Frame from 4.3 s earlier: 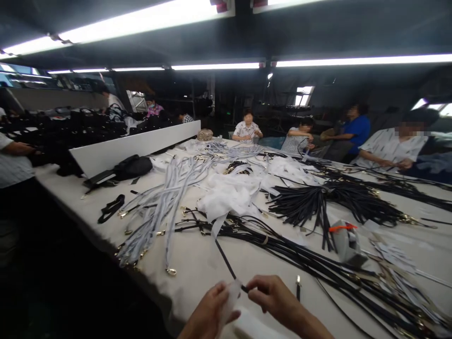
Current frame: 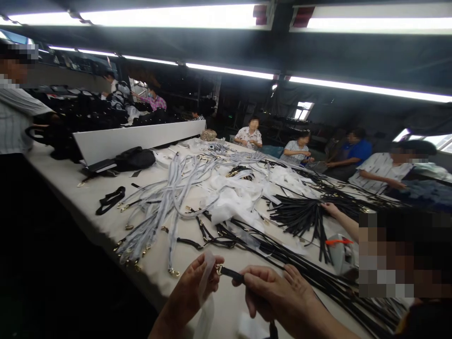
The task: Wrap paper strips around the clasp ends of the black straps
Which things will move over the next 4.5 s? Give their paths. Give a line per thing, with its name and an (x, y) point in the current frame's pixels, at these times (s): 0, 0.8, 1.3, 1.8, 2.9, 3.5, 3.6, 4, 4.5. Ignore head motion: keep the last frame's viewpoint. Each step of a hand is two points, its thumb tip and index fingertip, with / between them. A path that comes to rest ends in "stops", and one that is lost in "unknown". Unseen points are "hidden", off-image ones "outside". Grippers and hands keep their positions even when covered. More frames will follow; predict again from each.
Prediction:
black strap with gold clasps: (244, 280) (246, 275) (239, 286) (230, 321) outside outside outside outside outside
white paper strip: (206, 287) (198, 276) (193, 279) (214, 281) hidden (184, 319) (191, 319) outside outside
left hand: (209, 263)/(217, 259) (197, 255)/(209, 275) (198, 261)/(206, 280) (220, 291)/(222, 282) (209, 284)/(201, 292) (205, 317)/(207, 328) (207, 326)/(210, 336) (195, 334)/outside outside
right hand: (244, 275)/(234, 287) (238, 265)/(230, 275) (227, 277)/(223, 290) (224, 287)/(221, 278) (213, 321)/(201, 306) (213, 338)/outside (211, 328)/(217, 331) outside outside

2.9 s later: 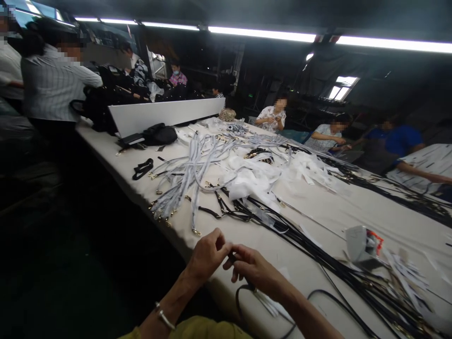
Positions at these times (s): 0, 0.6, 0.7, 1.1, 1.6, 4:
black strap with gold clasps: (239, 297) outside outside (252, 337) (248, 312) (226, 231)
white paper strip: hidden (209, 263) (214, 265) (216, 290) (223, 287) hidden
left hand: (230, 243)/(223, 247) (226, 266)/(227, 274) (228, 272)/(229, 279) (218, 275)/(218, 285) (222, 283)/(224, 284) (149, 256)/(152, 259)
right hand: (235, 269)/(224, 257) (233, 281)/(236, 284) (231, 274)/(235, 277) (247, 337)/(228, 302) (240, 301)/(236, 296) (274, 182)/(276, 185)

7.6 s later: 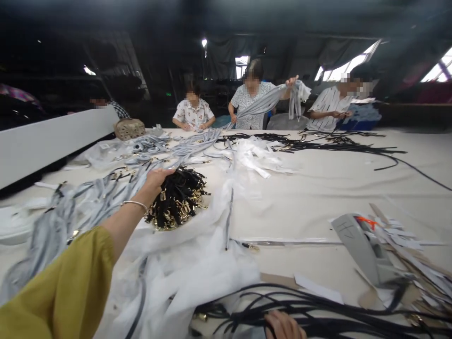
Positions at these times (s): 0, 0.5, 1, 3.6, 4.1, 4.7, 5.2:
bundle of short black straps with gold buckles: (177, 198) (240, 216) (294, 228) hidden hidden outside outside
left hand: (177, 167)/(163, 173) (243, 137)/(232, 132) (258, 194)/(256, 195) unknown

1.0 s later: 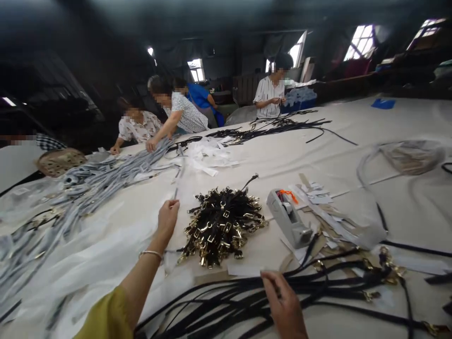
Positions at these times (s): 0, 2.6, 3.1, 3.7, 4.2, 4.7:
bundle of short black straps with gold buckles: (222, 224) hidden hidden (344, 178) stops

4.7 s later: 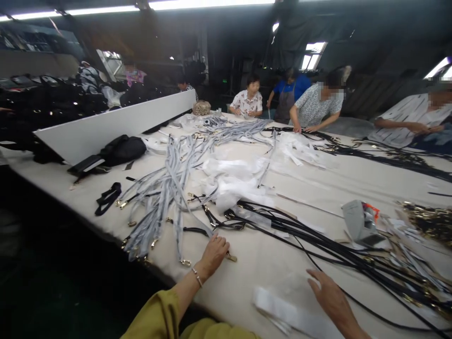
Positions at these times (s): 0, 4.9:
right hand: (310, 277)/(307, 270) (270, 248)/(270, 263)

